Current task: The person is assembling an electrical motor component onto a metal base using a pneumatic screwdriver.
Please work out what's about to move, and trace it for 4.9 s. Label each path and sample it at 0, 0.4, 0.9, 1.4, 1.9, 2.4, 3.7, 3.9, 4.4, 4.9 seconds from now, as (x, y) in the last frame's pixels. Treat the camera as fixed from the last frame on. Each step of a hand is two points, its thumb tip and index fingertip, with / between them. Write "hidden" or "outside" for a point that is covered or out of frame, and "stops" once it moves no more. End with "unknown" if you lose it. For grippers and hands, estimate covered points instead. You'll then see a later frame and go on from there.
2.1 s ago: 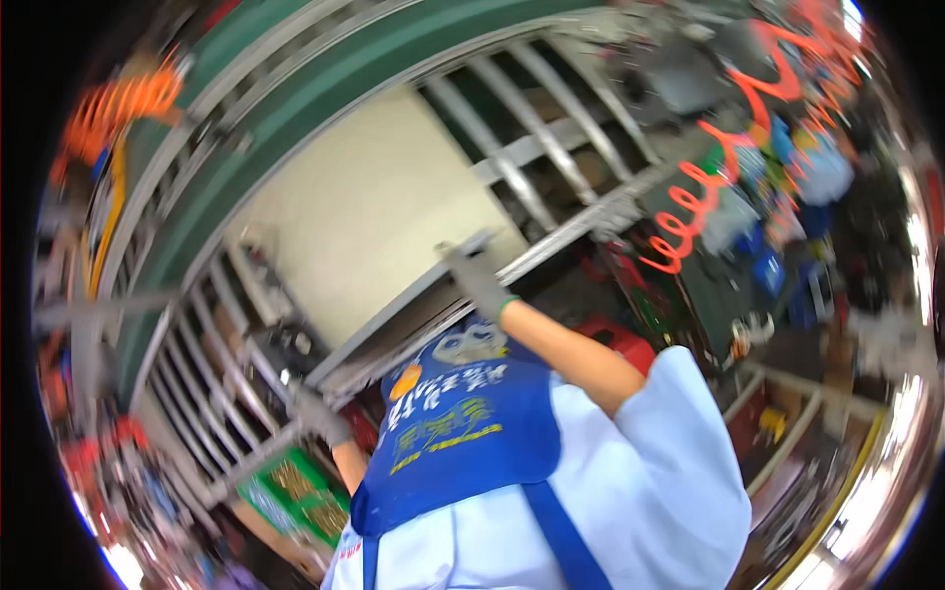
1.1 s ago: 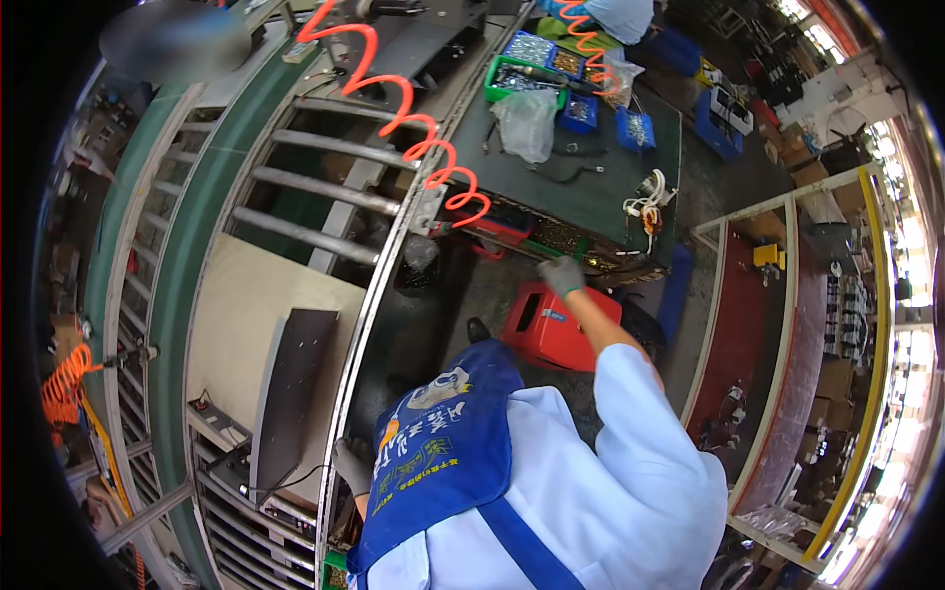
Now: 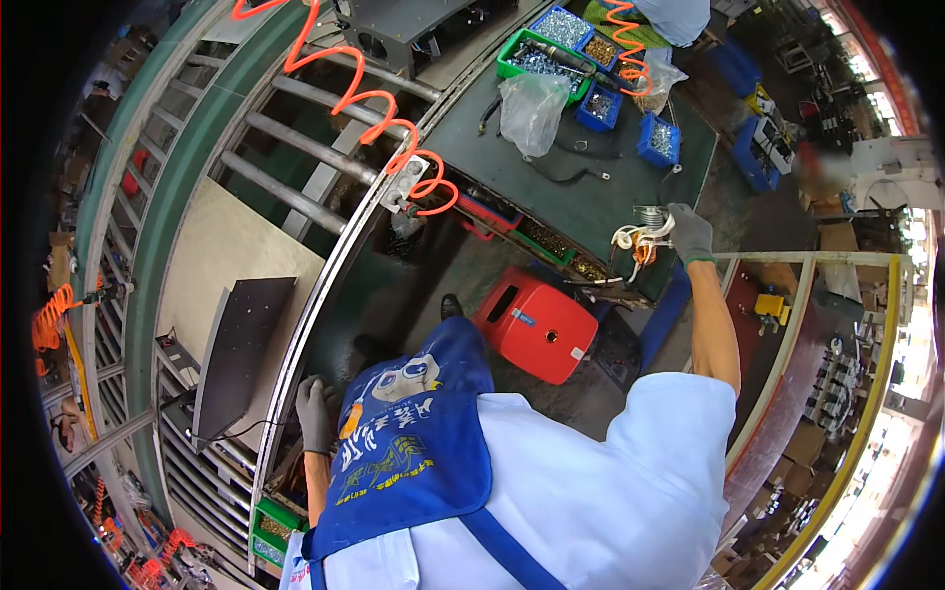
wired copper and silver coil assembly: (644, 239) (521, 252) (123, 210) (89, 288) (227, 342) (250, 345) (230, 325) stops
left hand: (318, 382)/(322, 378) (378, 333)/(378, 313) (141, 255)/(118, 266) unknown
right hand: (675, 222)/(671, 209) (605, 224)/(605, 213) unknown

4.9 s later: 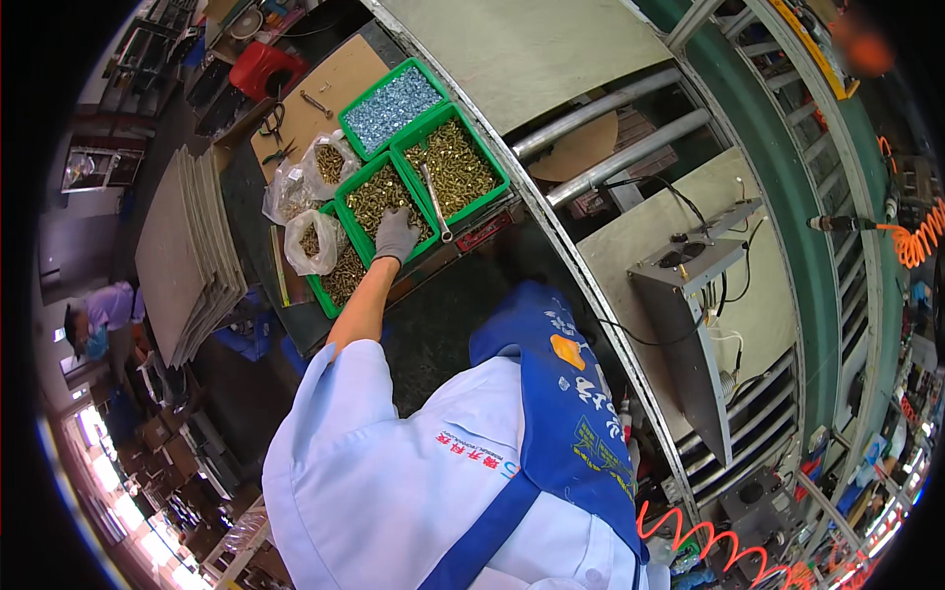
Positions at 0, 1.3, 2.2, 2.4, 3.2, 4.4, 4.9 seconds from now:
wired copper and silver coil assembly: (721, 336) (721, 336) (721, 336) (721, 336) (709, 333) (690, 394) (696, 402)
red and silver pneumatic screwdriver: (626, 420) (617, 428) (637, 478) (634, 480) (640, 475) (640, 455) (642, 459)
left hand: (414, 226)/(407, 210) (382, 227)/(378, 226) (686, 435)/(689, 430) (680, 441)/(683, 439) (702, 387)/(708, 377) (720, 402)/(706, 394) (719, 403)/(715, 398)
right hand: (611, 443)/(622, 443) (600, 450)/(611, 447) (612, 492)/(623, 486) (610, 496)/(617, 487) (626, 481)/(629, 481) (630, 462)/(636, 462) (630, 463)/(637, 464)

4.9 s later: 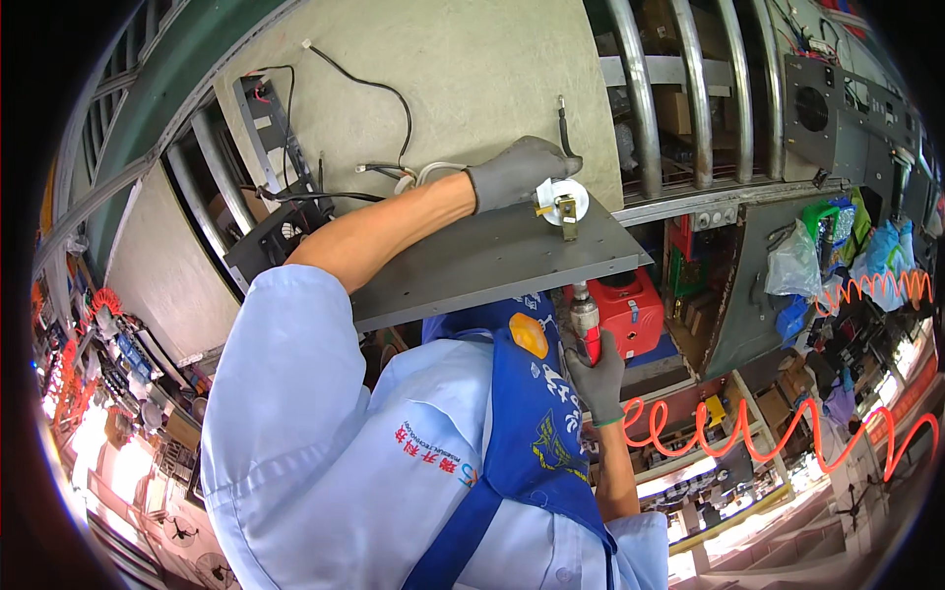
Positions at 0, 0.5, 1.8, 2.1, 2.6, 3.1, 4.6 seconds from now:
wired copper and silver coil assembly: (560, 201) (565, 204) (550, 178) (561, 180) (575, 193) (578, 196) (570, 191)
red and silver pneumatic screwdriver: (586, 322) (589, 318) (574, 285) (577, 284) (586, 296) stops
right hand: (569, 351)/(587, 332) (571, 338)/(588, 321) (562, 307)/(576, 294) (560, 308)/(576, 297) (566, 315)/(582, 303) (567, 324)/(580, 314) (591, 305)/(579, 310)

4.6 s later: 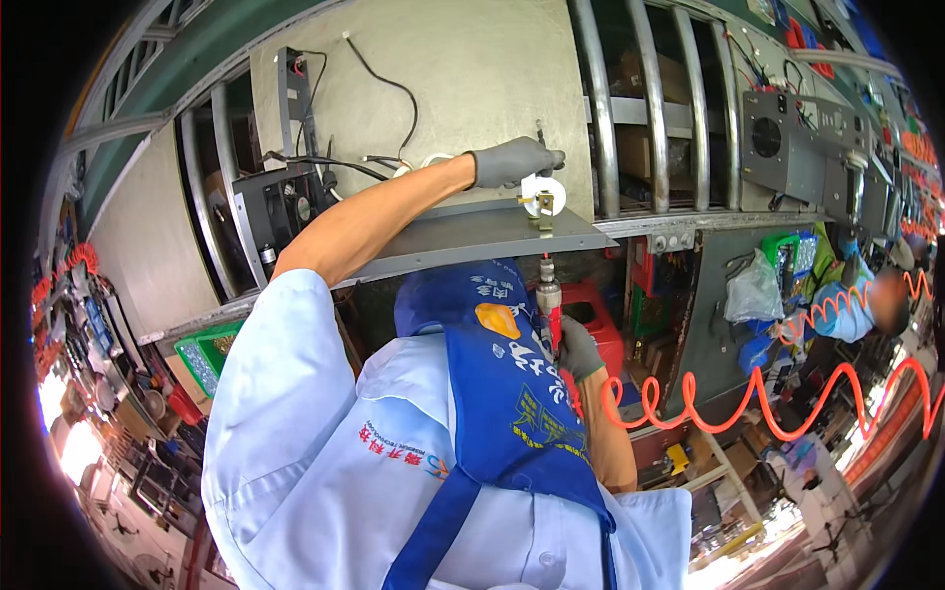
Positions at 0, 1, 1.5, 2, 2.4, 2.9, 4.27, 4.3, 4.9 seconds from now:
wired copper and silver coil assembly: (542, 196) (561, 207) (565, 207) (567, 205) (567, 206) (568, 202) (560, 205) stops
red and silver pneumatic screwdriver: (549, 301) (564, 308) (563, 307) (561, 305) (561, 306) (562, 303) (531, 283) (533, 284) (537, 310)
left hand: (562, 159)/(541, 181) (570, 161)/(545, 184) (572, 161)/(548, 182) (572, 162)/(552, 184) (574, 162)/(551, 183) (577, 159)/(554, 183) (518, 220)/(518, 224) (518, 220)/(519, 223) (533, 234)/(528, 249)
right hand: (555, 313)/(543, 317) (544, 325)/(556, 315) (542, 320)/(551, 313) (539, 311)/(549, 306) (538, 312)/(550, 309) (537, 313)/(551, 309) (515, 303)/(518, 299) (513, 305)/(512, 301) (525, 338)/(533, 326)

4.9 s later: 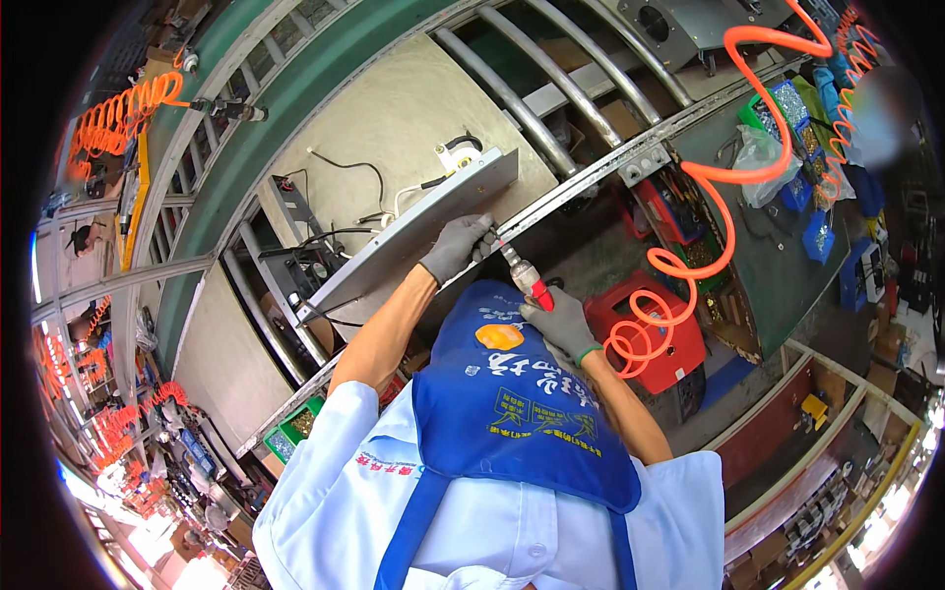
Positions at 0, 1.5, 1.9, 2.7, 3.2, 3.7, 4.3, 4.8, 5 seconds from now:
wired copper and silver coil assembly: (456, 156) (499, 170) (503, 173) (491, 174) (452, 158) stops
red and silver pneumatic screwdriver: (529, 280) (550, 257) (555, 264) (548, 266) (534, 252) (527, 246) (527, 246) (524, 243) (522, 237)
left hand: (490, 217)/(495, 231) (480, 167)/(494, 148) (485, 172)/(490, 179) (473, 167)/(472, 175) (480, 226)/(480, 238) (503, 198)/(512, 198) (500, 194)/(509, 194) (499, 190)/(509, 191) (493, 186)/(500, 184)
right hand: (526, 309)/(537, 299) (539, 277)/(548, 278) (542, 280)/(549, 279) (538, 284)/(550, 280) (530, 280)/(543, 273) (525, 269)/(535, 267) (527, 276)/(534, 276) (523, 253)/(529, 268) (519, 257)/(529, 267)

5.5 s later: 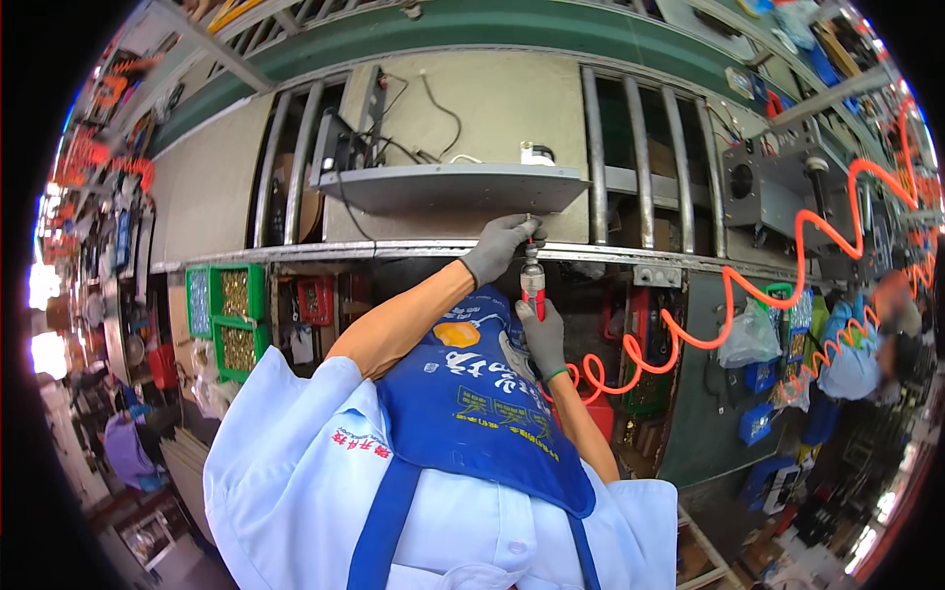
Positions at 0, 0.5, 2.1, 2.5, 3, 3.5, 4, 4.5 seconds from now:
red and silver pneumatic screwdriver: (533, 286) (514, 294) (515, 298) (503, 287) (504, 289) (537, 309) (538, 299) (538, 267)
left hand: (532, 221)/(541, 225) (402, 261)/(411, 266) (263, 360)/(255, 356) (245, 346)/(247, 349) (416, 228)/(426, 225) (522, 223)/(531, 223) (530, 227)/(534, 221) (526, 130)/(518, 136)
right hand: (519, 307)/(525, 308) (508, 313)/(520, 320) (523, 316)/(518, 323) (489, 304)/(504, 313) (494, 318)/(508, 319) (524, 340)/(538, 333) (523, 330)/(536, 329) (523, 290)/(534, 296)

